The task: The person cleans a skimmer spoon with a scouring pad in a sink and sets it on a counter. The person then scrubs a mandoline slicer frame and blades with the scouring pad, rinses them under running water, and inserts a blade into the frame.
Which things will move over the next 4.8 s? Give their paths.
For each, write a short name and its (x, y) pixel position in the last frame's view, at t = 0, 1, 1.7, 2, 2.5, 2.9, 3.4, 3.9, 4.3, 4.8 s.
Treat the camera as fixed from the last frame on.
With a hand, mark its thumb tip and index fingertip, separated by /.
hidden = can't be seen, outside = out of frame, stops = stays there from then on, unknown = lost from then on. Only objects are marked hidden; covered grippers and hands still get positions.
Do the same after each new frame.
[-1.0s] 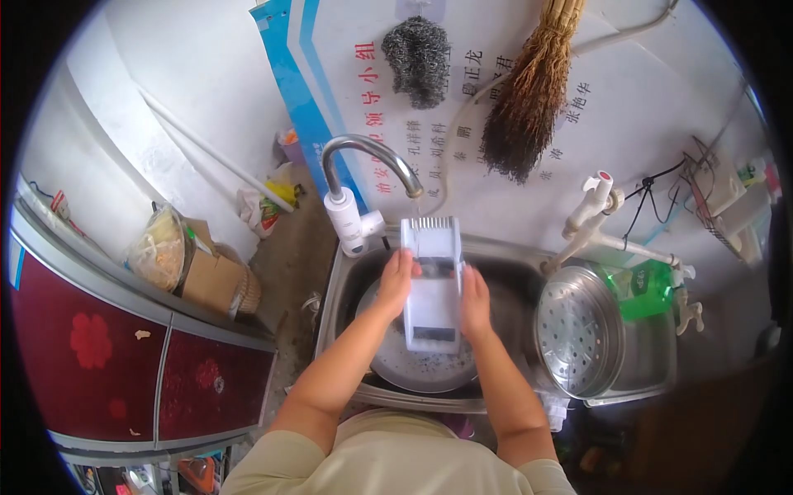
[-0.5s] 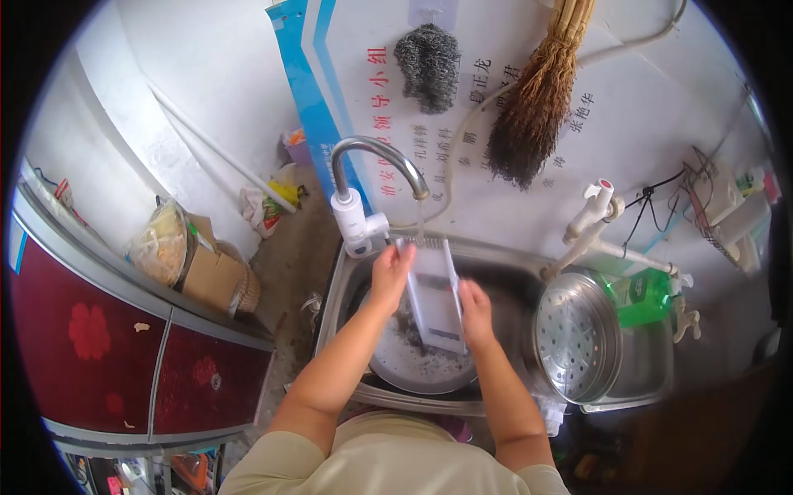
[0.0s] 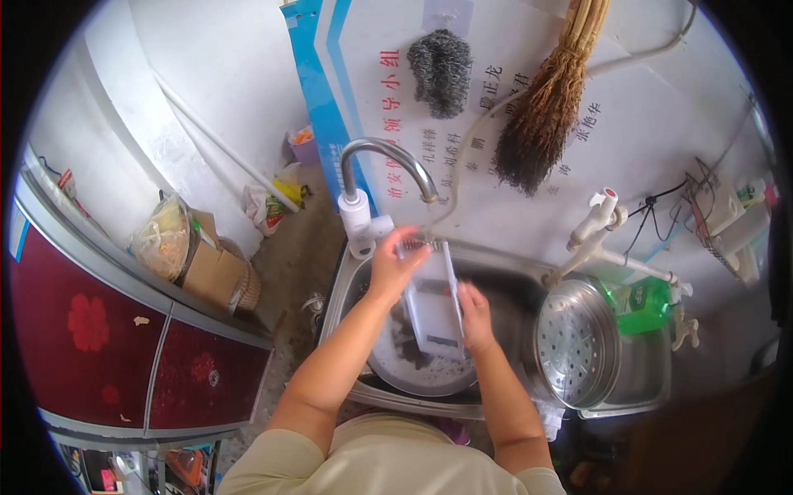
white mandoline slicer frame: (434, 303) (434, 307) (435, 312) (435, 313) (436, 316) (438, 317) stops
left hand: (428, 249)/(420, 237) (431, 255)/(429, 247) (433, 252)/(431, 245) (428, 256)/(430, 250) (430, 260)/(435, 253) (432, 263)/(435, 254) (433, 264)/(436, 256) (431, 266)/(437, 256) (429, 256)/(431, 249) (426, 252)/(427, 247)
right hand: (461, 285)/(449, 293) (460, 289)/(448, 297) (463, 289)/(453, 299) (459, 291)/(449, 301) (464, 293)/(452, 304) (463, 295)/(453, 305) (469, 292)/(457, 304) stops

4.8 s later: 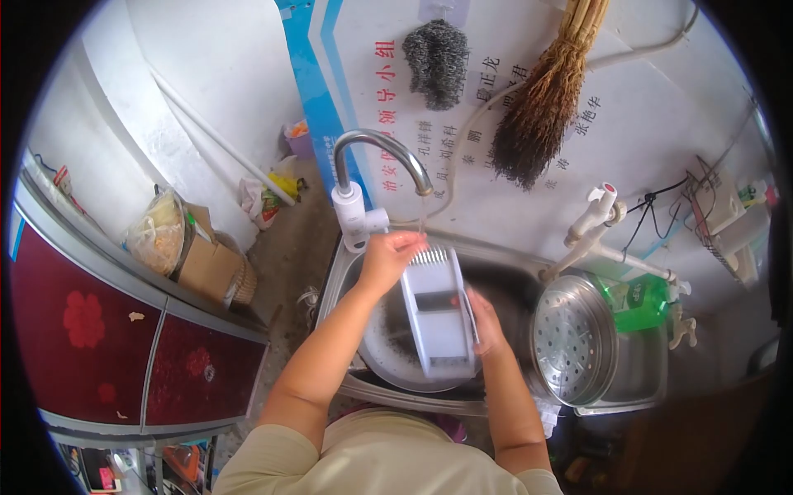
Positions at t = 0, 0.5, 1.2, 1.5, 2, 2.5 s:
left hand: (420, 245)/(421, 240) (425, 262)/(426, 254) stops

